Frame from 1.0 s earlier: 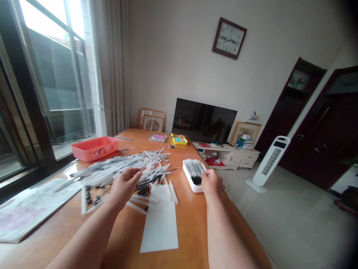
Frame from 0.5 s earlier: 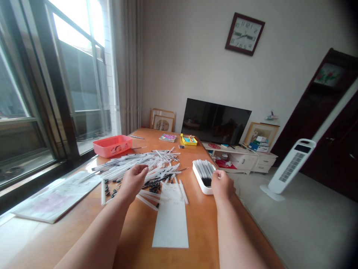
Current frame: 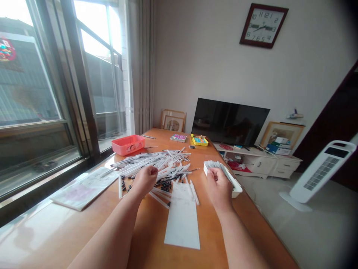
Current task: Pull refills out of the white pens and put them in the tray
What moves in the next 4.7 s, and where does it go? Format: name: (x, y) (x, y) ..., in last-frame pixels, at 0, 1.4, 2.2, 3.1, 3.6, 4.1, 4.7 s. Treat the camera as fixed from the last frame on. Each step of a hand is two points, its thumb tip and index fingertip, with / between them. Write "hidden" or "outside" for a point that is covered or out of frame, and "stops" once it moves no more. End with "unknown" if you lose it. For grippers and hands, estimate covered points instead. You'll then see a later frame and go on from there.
white pen barrel: (189, 189) (185, 178) (189, 177) (188, 175) (187, 174) (190, 173) (183, 178)
thin black pen refill: hidden hidden hidden (165, 174) (166, 165) (167, 166) (167, 168)
left hand: (157, 174)/(158, 172) (162, 177)/(165, 177) (162, 177)/(163, 181) (159, 175)/(158, 175) (160, 166)/(157, 166) (159, 167)/(157, 167) (158, 162)/(157, 163)
right hand: (211, 172)/(209, 171) (192, 186)/(192, 188) (195, 182)/(195, 181) (195, 182)/(195, 180) (196, 179)/(194, 178) (201, 177)/(198, 176) (195, 183)/(192, 181)

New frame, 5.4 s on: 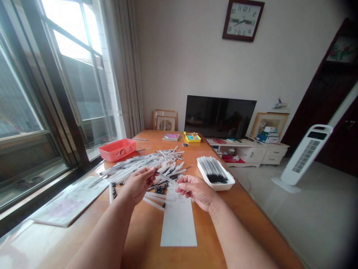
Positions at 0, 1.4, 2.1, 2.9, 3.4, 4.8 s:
white pen barrel: (169, 180) (179, 180) (173, 181) stops
left hand: (157, 169)/(156, 172) (164, 186)/(166, 187) (164, 174)/(162, 173) (166, 175)/(165, 175) (166, 175)/(165, 175) (167, 172)/(168, 174)

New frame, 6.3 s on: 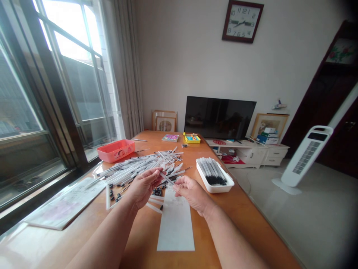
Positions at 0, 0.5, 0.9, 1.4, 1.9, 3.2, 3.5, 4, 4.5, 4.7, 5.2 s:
white pen barrel: (169, 180) (170, 178) (170, 178) (171, 179) (170, 178) (190, 170) (190, 171) (190, 171) (190, 173) stops
small black pen tip: (161, 173) (160, 171) (160, 171) (159, 170) (158, 170) (188, 157) (188, 156) (189, 157) hidden hidden hidden
left hand: (160, 172)/(163, 169) (158, 169)/(163, 167) (160, 171)/(162, 168) (159, 169)/(160, 167) (157, 169)/(159, 166) (169, 188)/(176, 182) (170, 190)/(173, 184) (169, 186)/(173, 184) (175, 183)/(176, 181) (179, 184)/(178, 183) (181, 184)/(179, 184)
right hand: (174, 185)/(176, 186) (179, 178)/(180, 191) (176, 181)/(177, 186) (181, 176)/(175, 187) (179, 181)/(180, 189) (189, 172)/(188, 179) (189, 172)/(189, 178) (189, 172)/(189, 176) (190, 170)/(192, 172) (189, 171)/(190, 172) (186, 173)/(186, 174)

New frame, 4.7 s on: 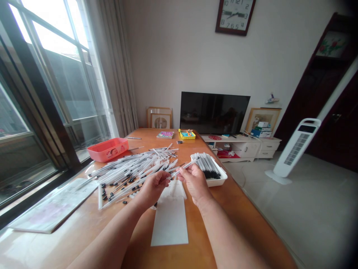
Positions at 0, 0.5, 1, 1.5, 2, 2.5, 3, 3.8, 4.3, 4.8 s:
white pen barrel: (183, 169) (180, 170) (180, 169) (180, 168) (179, 170) (177, 172) (206, 153) (207, 163) hidden hidden
left hand: (172, 180)/(171, 179) (173, 180)/(172, 181) (172, 181)/(172, 183) (170, 182)/(171, 185) (169, 182)/(169, 184) (165, 180)/(166, 180) (159, 174)/(158, 170) (154, 173)/(155, 171) (146, 169)/(147, 168) (140, 167)/(141, 167)
right hand: (180, 167)/(183, 168) (178, 169)/(178, 170) (176, 169)/(177, 170) (174, 170)/(176, 171) (174, 171)/(175, 172) (188, 163)/(187, 167) (213, 159)/(215, 159) (214, 167)/(213, 165) (212, 171)/(212, 171) (212, 165)/(212, 165)

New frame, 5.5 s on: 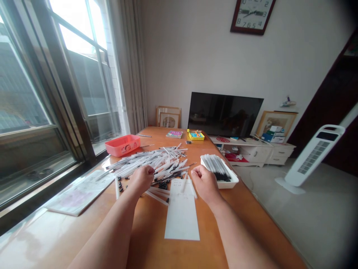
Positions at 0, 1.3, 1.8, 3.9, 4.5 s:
left hand: (152, 176)/(155, 174) (152, 179)/(154, 175) (149, 179)/(153, 174) (150, 184)/(153, 184) (150, 180)/(152, 182)

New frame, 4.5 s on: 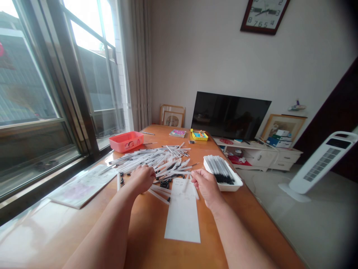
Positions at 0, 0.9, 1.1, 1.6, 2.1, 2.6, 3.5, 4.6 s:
white pen barrel: (187, 184) (187, 184) (179, 181) (172, 183) (179, 173) (182, 171) (178, 175) (177, 176)
thin black pen refill: hidden (167, 172) (165, 174) (169, 179) hidden hidden hidden hidden
left hand: (152, 178)/(154, 180) (162, 171)/(161, 172) (163, 167)/(162, 167) (159, 156)/(171, 153) (159, 156)/(162, 158) (165, 186)/(170, 186) (166, 163)/(167, 166) (166, 164)/(166, 168)
right hand: (193, 171)/(192, 177) (192, 175)/(193, 180) (184, 183)/(184, 184) (176, 194)/(178, 196) (178, 185)/(179, 185) (181, 183)/(181, 182) (181, 185)/(178, 184) (183, 183)/(181, 182)

